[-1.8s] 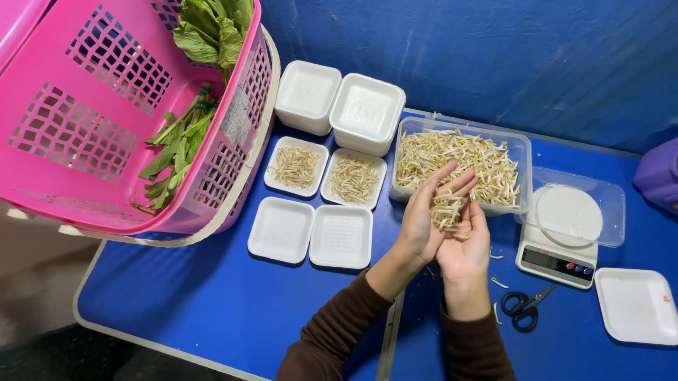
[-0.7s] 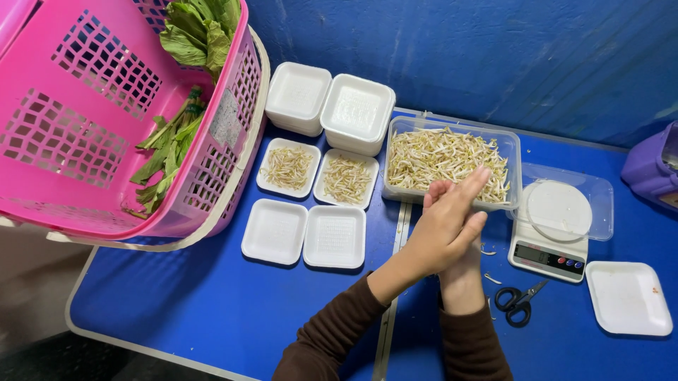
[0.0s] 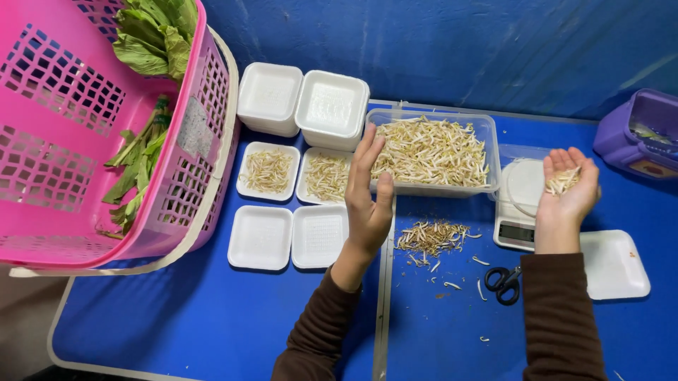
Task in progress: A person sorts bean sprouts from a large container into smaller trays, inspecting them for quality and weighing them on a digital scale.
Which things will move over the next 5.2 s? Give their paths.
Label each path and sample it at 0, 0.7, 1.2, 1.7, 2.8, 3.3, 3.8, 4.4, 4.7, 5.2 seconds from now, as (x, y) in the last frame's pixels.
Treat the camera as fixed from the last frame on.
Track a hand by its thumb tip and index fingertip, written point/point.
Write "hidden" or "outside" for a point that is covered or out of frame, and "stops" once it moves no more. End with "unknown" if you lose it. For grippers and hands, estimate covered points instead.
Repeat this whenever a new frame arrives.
first handful of bean sprouts: (561, 180) (528, 182) stops
left hand: (385, 174)/(382, 139) (364, 168)/(371, 141) (360, 166)/(371, 145) (363, 167)/(374, 149) (368, 165)/(380, 151) (365, 166)/(376, 153) (364, 166)/(375, 153) (363, 165)/(374, 152) (367, 165)/(378, 153) (360, 162)/(374, 148)
right hand: (588, 160)/(571, 150) (469, 221)/(465, 215) (473, 236)/(469, 228) (485, 250)/(480, 243) (533, 187)/(537, 179) (450, 292)/(458, 293) (488, 292)/(486, 293) (515, 249)/(518, 255) (562, 176)/(579, 157) (407, 233)/(411, 232)

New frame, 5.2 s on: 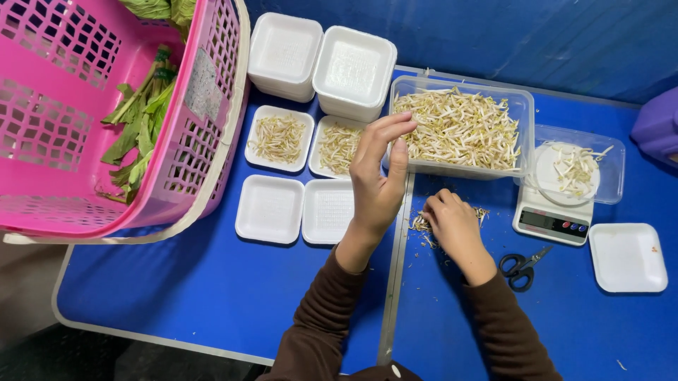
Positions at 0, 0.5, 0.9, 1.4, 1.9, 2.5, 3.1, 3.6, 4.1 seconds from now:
clear plastic tub of bean sprouts: (461, 128) (461, 128) (461, 128) (461, 128) (461, 128) (461, 128) (461, 128) (456, 141) (452, 144)
right hand: (425, 214)/(429, 213) (420, 222)/(423, 216) (422, 214)/(424, 216) (433, 223)/(429, 219) (435, 218)/(428, 216) (528, 190)/(522, 182) (466, 169)/(470, 161) (464, 183)/(464, 184) (442, 155)/(437, 131)

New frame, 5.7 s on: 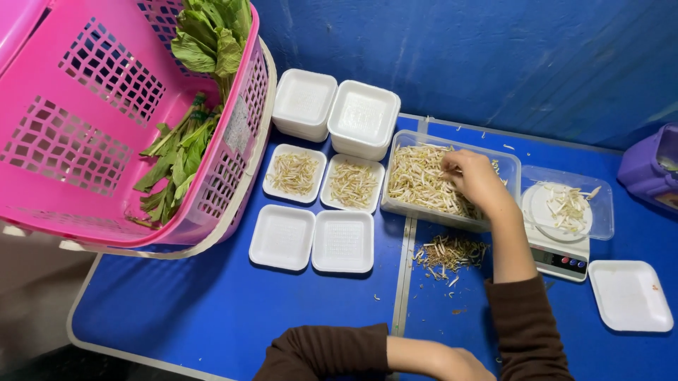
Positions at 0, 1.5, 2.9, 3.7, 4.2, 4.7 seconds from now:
second handful of bean sprouts: (449, 175) (453, 191) (465, 201) (485, 227) stops
right hand: (446, 174)/(443, 169) (498, 181)/(503, 173) (531, 186)/(523, 179) (497, 205)/(487, 197) (500, 198)/(487, 192) (517, 184)/(518, 179)

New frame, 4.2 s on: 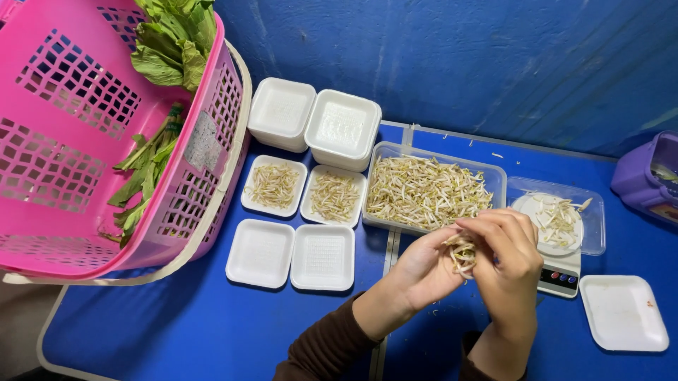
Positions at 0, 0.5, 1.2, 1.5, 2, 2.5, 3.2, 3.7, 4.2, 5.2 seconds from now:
second handful of bean sprouts: (461, 253) (462, 256) (456, 247) (452, 255) (445, 235) (444, 235) (443, 236) (438, 230) (439, 216) (436, 237)
left hand: (464, 228)/(476, 228) (469, 232)/(490, 225) (462, 229)/(479, 219) (467, 229)/(481, 222) (447, 214)/(465, 206) (446, 214)/(462, 206) (443, 215)/(462, 206) (438, 213)/(457, 202) (436, 211)/(445, 179) (420, 202)/(430, 165)
right hand: (475, 228)/(460, 222) (491, 215)/(492, 210) (475, 232)/(467, 227) (460, 239)/(451, 231) (488, 224)/(477, 220) (481, 227)/(473, 223) (469, 224)/(465, 217) (481, 221)/(478, 215) (495, 210)/(487, 196) (447, 210)/(443, 200)

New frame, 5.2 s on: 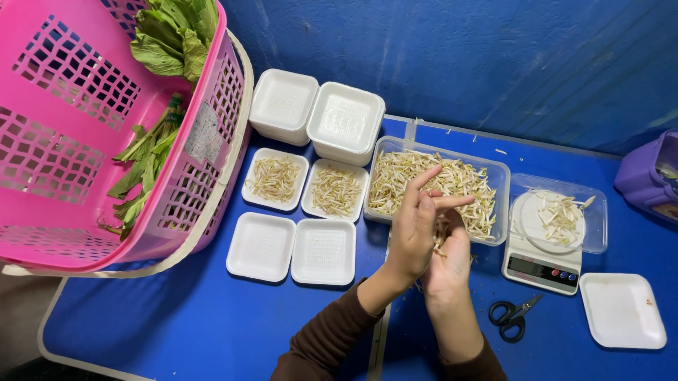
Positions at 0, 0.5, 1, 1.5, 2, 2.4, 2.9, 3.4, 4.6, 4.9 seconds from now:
second handful of bean sprouts: (440, 233) (436, 232) (432, 230) (590, 202) hidden hidden hidden hidden hidden hidden
left hand: (426, 197)/(436, 160) (465, 218)/(458, 171) (433, 214)/(446, 196) (402, 210)/(416, 197) (398, 209)/(413, 198) (398, 210)/(418, 197) (390, 204)/(410, 193) (386, 201)/(403, 193) (447, 207)/(482, 201) (448, 207)/(479, 196)
right hand: (450, 206)/(447, 196) (445, 201)/(440, 192) (455, 201)/(451, 192) (628, 185)/(607, 183) (569, 176)/(557, 183) (457, 211)/(459, 192) (468, 198)/(464, 190) (490, 184)/(493, 174) (474, 226)/(481, 213) (460, 246)/(460, 234)

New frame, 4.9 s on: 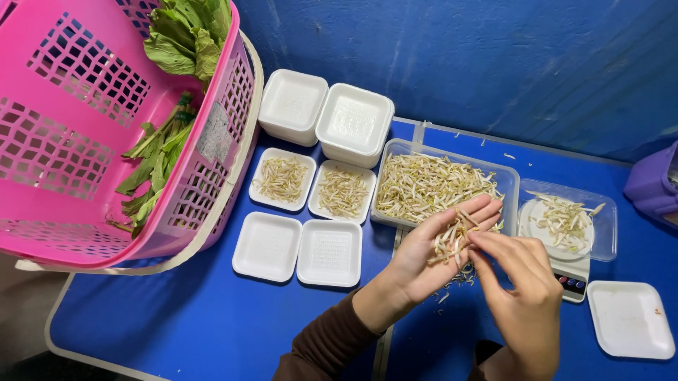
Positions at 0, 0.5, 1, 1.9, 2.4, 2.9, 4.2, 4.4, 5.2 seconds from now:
third handful of bean sprouts: (451, 239) (451, 242) (447, 242) (444, 236) (444, 234) (445, 236) (449, 253) (448, 248) (444, 236)
left hand: (459, 210)/(490, 199) (462, 213)/(488, 205) (461, 212)/(483, 203) (456, 210)/(476, 200) (453, 209)/(475, 198) (437, 197)/(483, 198) (449, 206)/(503, 218) (448, 204)/(496, 213) (445, 206)/(481, 201)
right hand: (472, 249)/(472, 237) (490, 235)/(478, 228) (486, 235)/(473, 222) (474, 232)/(469, 225) (484, 232)/(478, 224) (471, 243)/(474, 235) (458, 244)/(453, 243) (460, 247)/(454, 245) (489, 235)/(476, 231)

